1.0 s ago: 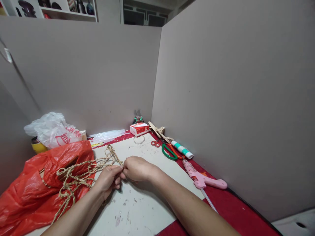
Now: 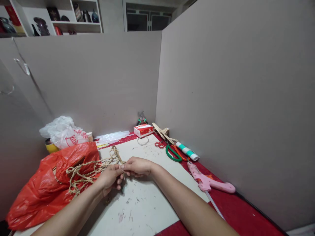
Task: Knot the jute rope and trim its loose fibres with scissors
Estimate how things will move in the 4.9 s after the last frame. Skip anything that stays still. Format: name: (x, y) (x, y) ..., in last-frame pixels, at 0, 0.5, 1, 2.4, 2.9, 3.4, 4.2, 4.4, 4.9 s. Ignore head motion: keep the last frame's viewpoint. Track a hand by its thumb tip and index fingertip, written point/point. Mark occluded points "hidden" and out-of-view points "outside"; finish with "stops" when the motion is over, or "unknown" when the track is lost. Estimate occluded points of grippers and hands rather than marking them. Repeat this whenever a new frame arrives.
left hand: (127, 169)/(127, 174) (122, 175)/(123, 180) (127, 179)/(126, 177) (124, 170)/(122, 177) (124, 173)/(121, 175) (125, 172)/(121, 177) (123, 174)/(120, 177) (122, 173)/(119, 178) (121, 173)/(117, 178)
right hand: (121, 166)/(128, 174) (119, 174)/(123, 179) (122, 178)/(124, 181) (125, 175)/(128, 177) (125, 175)/(128, 177) (127, 177)/(129, 178) (124, 178)/(127, 184) (122, 179)/(125, 183) (121, 177)/(123, 183)

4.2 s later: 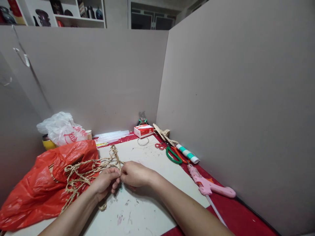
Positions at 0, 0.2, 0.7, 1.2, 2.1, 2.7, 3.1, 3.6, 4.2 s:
right hand: (124, 179)/(127, 185) (122, 179)/(125, 184) (121, 177)/(123, 184) (121, 172)/(126, 178) (119, 176)/(124, 181) (123, 173)/(128, 177) (125, 178)/(129, 179) (127, 178)/(129, 181) (123, 179)/(128, 187)

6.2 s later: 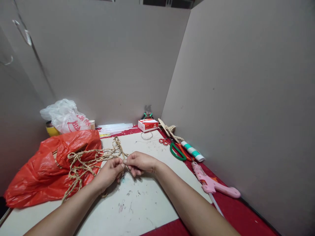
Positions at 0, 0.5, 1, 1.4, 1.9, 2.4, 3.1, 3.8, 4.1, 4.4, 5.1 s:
left hand: (128, 163)/(125, 169) (127, 163)/(124, 169) (127, 164)/(124, 170) (126, 164)/(125, 170) (127, 166)/(127, 170) (127, 171)/(127, 170) (126, 167)/(134, 158) (134, 156)/(135, 159) (132, 155)/(131, 161) (129, 155)/(127, 159) (127, 155)/(125, 161)
right hand: (121, 162)/(130, 170) (123, 163)/(130, 170) (123, 164)/(129, 168) (121, 163)/(128, 172) (125, 165)/(129, 168) (122, 168)/(126, 175) (132, 165)/(135, 170) (135, 155)/(137, 158) (139, 139)/(142, 145) (130, 151)/(124, 146) (132, 157)/(133, 160)

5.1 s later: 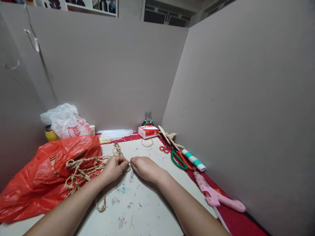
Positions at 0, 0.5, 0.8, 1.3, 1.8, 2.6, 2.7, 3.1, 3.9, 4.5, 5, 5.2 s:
left hand: (128, 163)/(126, 169) (128, 158)/(128, 162) (128, 158)/(126, 163) (129, 159)/(127, 165) (131, 160)/(130, 165) (129, 159)/(127, 165) (130, 160)/(128, 165) (130, 161)/(129, 165) (128, 160)/(127, 165) stops
right hand: (133, 164)/(134, 168) (140, 150)/(142, 154) (139, 150)/(139, 142) (129, 161)/(125, 161) (130, 159)/(130, 162) (130, 161)/(126, 159) (130, 160)/(127, 160) (130, 160)/(130, 163) (131, 159)/(131, 162) (135, 154)/(138, 156) (147, 149)/(146, 147) (146, 150)/(146, 145)

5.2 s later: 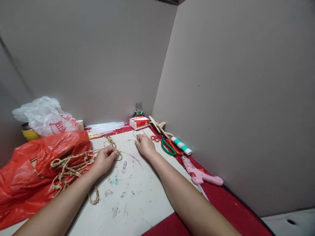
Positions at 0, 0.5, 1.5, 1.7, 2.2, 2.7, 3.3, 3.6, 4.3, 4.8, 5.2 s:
small red scissors: (155, 138) (155, 138) (155, 138) (155, 138) (153, 139) (152, 140) (148, 173) (149, 181) (153, 186) (160, 161) (158, 158)
left hand: (118, 152)/(117, 156) (117, 153)/(117, 157) (118, 153)/(118, 158) (118, 153)/(118, 158) (117, 153)/(117, 157) (117, 154)/(117, 158) (118, 153)/(117, 158) (118, 154)/(118, 158) (120, 155)/(121, 158) (122, 156)/(123, 157) (132, 156)/(134, 161)
right hand: (137, 141)/(136, 136) (139, 138)/(138, 140) (144, 138)/(139, 135) (137, 150)/(131, 145) (153, 139)/(157, 141) (153, 143)/(157, 144) (159, 181)/(165, 181) (150, 187)/(166, 193) (160, 194)/(168, 197) (156, 156)/(164, 171) (153, 154)/(160, 164)

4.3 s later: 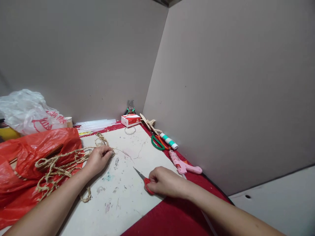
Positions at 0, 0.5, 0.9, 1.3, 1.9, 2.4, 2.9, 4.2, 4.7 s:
braided jute rope: (60, 170) (61, 169) (64, 166) (66, 164) (66, 163) (66, 164) (67, 164) (54, 166) (57, 167)
small red scissors: (144, 180) (151, 157) (149, 153) (147, 148) (144, 145) (147, 142) (146, 142) (147, 145) (147, 145)
left hand: (112, 152)/(113, 155) (114, 153)/(115, 155) (125, 153)/(126, 158) (133, 148)/(131, 151) (137, 143)/(134, 146) (136, 144)/(132, 147) (135, 145)/(132, 148) (108, 135)/(107, 138) (107, 134)/(107, 136)
right hand: (151, 187)/(158, 188) (147, 151)/(155, 165) (144, 150)/(151, 159) (142, 148)/(149, 155) (140, 145)/(146, 153) (144, 138)/(148, 149) (142, 138)/(148, 146) (106, 140)/(109, 140) (122, 135)/(124, 137)

